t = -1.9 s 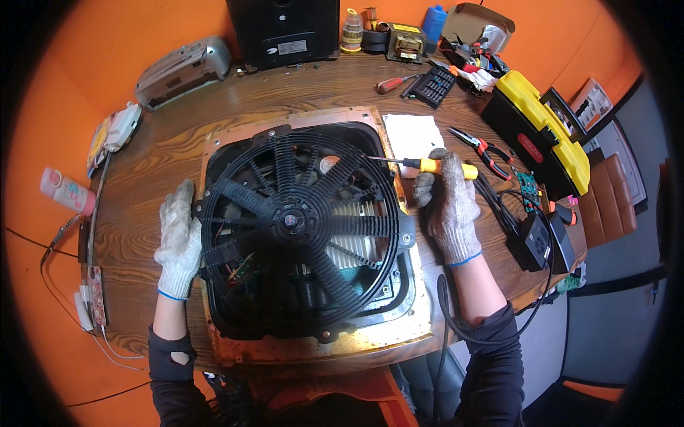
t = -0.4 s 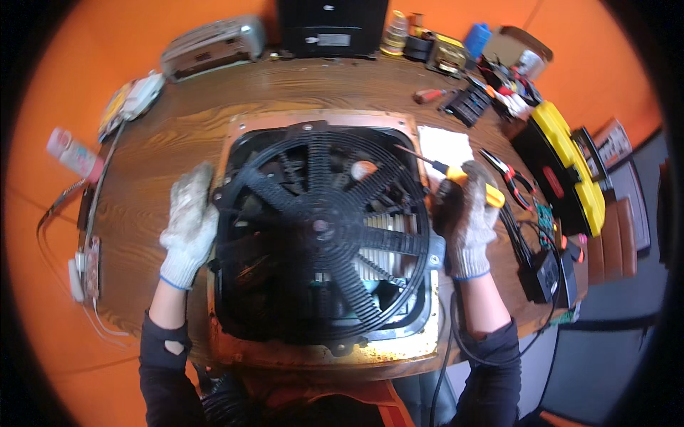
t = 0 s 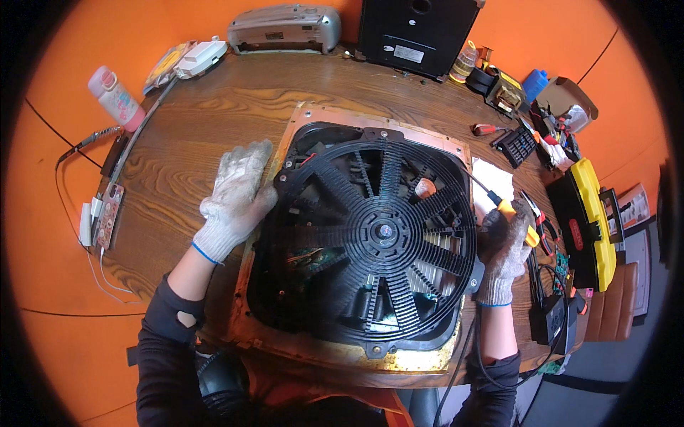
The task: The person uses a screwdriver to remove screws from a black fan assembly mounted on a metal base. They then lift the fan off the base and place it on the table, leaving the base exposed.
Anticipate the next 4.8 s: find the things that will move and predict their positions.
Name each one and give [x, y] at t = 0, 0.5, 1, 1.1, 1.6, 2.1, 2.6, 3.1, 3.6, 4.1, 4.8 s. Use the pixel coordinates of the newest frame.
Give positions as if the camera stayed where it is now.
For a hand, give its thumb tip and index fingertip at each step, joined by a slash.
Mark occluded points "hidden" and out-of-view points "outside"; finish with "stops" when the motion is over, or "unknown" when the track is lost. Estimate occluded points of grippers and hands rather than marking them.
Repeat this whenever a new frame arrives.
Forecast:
yellow-handled screwdriver: [503, 206] [506, 206] [503, 195] [501, 194] [501, 186] [502, 177] [507, 178] [505, 181] [504, 182] [503, 185] [513, 209]
right hand: [518, 215]/[516, 204] [519, 213]/[515, 204] [520, 196]/[511, 192] [519, 194]/[510, 191] [516, 186]/[504, 183] [508, 187]/[510, 175] [503, 191]/[514, 175] [516, 188]/[507, 181] [516, 188]/[507, 181] [519, 188]/[507, 186] [539, 211]/[524, 209]

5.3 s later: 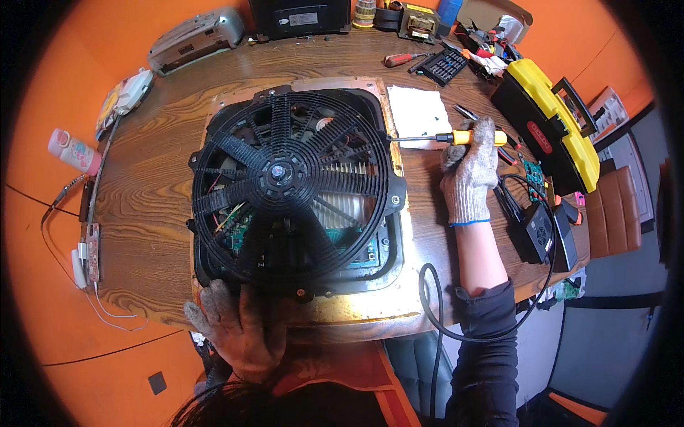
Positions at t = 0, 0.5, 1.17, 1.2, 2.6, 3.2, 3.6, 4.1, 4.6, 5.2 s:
yellow-handled screwdriver: [453, 138] [448, 140] [458, 136] [458, 135] [456, 131] [461, 150] [464, 143] stops
left hand: [277, 319]/[242, 287] [276, 319]/[243, 287] [277, 318]/[244, 286] [277, 318]/[244, 286] [276, 313]/[247, 284] [278, 313]/[248, 281] stops
right hand: [486, 119]/[474, 127] [477, 117]/[467, 124] [487, 119]/[473, 126] [488, 119]/[473, 124] [483, 126]/[474, 123] [491, 119]/[484, 123] [494, 126]/[475, 135] [481, 135]/[464, 146] stops

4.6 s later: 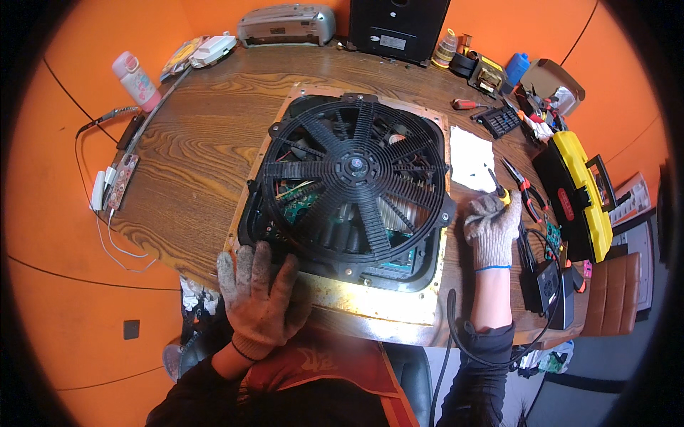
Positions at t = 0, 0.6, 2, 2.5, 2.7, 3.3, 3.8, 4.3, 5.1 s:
yellow-handled screwdriver: [501, 192] [501, 191] [513, 201] [520, 204] [522, 204] [517, 203] [509, 202] [500, 198] [498, 196]
left hand: [301, 296]/[291, 258] [300, 297]/[289, 258] [252, 122]/[254, 108] [217, 112]/[230, 104] [225, 117]/[235, 103] [274, 156]/[282, 122] [270, 162]/[283, 124] [265, 157]/[272, 125] [265, 160]/[268, 126]
right hand: [517, 191]/[500, 195] [516, 190]/[499, 194] [528, 191]/[509, 195] [534, 194]/[520, 206] [535, 196]/[521, 206] [533, 193]/[516, 199] [528, 194]/[508, 198] [523, 191]/[504, 194] [519, 191]/[500, 191]

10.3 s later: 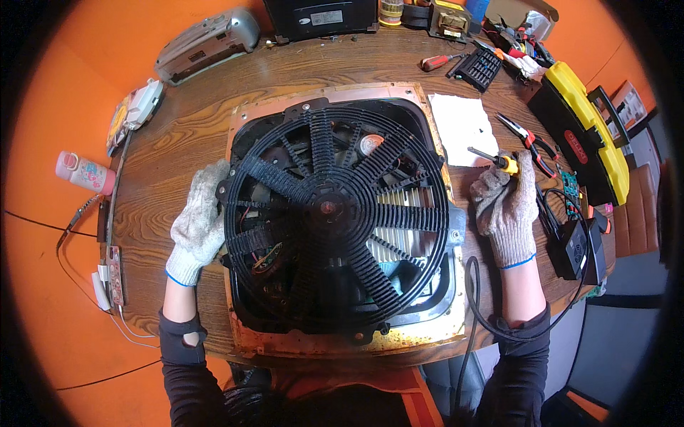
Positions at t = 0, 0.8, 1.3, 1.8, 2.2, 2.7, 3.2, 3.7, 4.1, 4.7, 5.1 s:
yellow-handled screwdriver: [503, 162] [498, 159] [494, 144] [506, 142] stops
left hand: [238, 210]/[223, 168] [233, 205]/[225, 168] [156, 216]/[163, 183] [225, 315]/[203, 292] [232, 311]/[216, 293] stops
right hand: [525, 152]/[505, 156] [522, 150]/[499, 152] [519, 141]/[500, 149] [531, 138]/[509, 145] [532, 136]/[511, 146] [533, 136]/[510, 145] [532, 136]/[506, 142] [533, 138]/[505, 142] [532, 136]/[508, 145] stops

